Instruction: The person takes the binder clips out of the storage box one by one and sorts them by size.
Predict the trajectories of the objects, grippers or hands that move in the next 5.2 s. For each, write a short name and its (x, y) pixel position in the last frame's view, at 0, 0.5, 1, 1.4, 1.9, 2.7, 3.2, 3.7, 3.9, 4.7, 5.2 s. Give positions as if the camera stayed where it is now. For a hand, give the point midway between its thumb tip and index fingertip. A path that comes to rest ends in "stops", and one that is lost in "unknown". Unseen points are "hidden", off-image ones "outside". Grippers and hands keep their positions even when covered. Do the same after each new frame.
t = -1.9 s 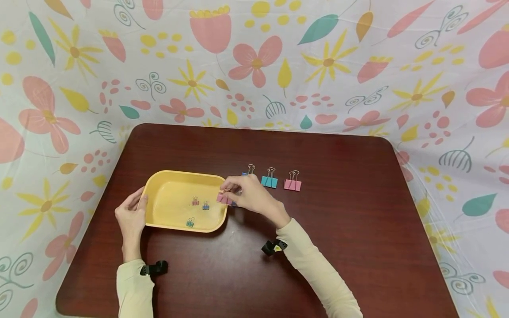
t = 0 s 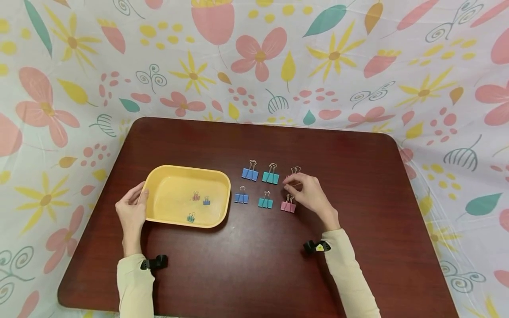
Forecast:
small blue binder clip: (206, 201) (206, 201) (206, 201) (206, 201) (206, 202) (221, 192) (238, 204) (236, 223) stops
right hand: (292, 186) (264, 173) (225, 180) (209, 192) (212, 199) (228, 188) (246, 200) (245, 215) (243, 215) (241, 206) (201, 204)

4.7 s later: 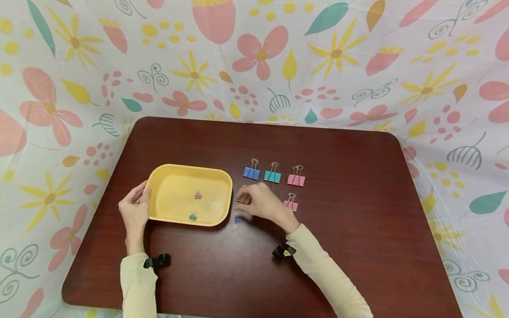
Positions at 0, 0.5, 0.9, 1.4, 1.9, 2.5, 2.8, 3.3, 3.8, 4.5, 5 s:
small teal binder clip: (192, 217) (192, 217) hidden hidden hidden hidden (209, 213) (227, 202) (257, 219) (261, 224) (261, 224)
right hand: (243, 205) (203, 203) (187, 217) (195, 221) (204, 218) (218, 212) (213, 207) (230, 198) (261, 213) (255, 212) (219, 192)

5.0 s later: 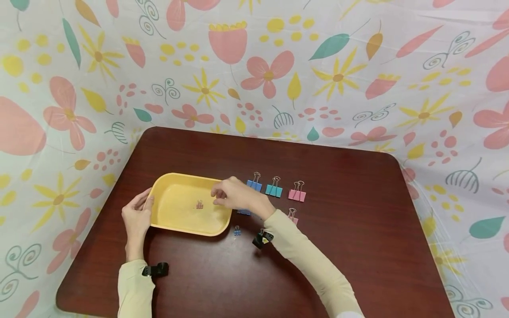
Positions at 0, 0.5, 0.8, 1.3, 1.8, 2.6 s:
small pink binder clip: (200, 206) hidden hidden hidden (213, 209) (248, 204)
right hand: (221, 201) (204, 201) (201, 203) (209, 211) (219, 208) (256, 202)

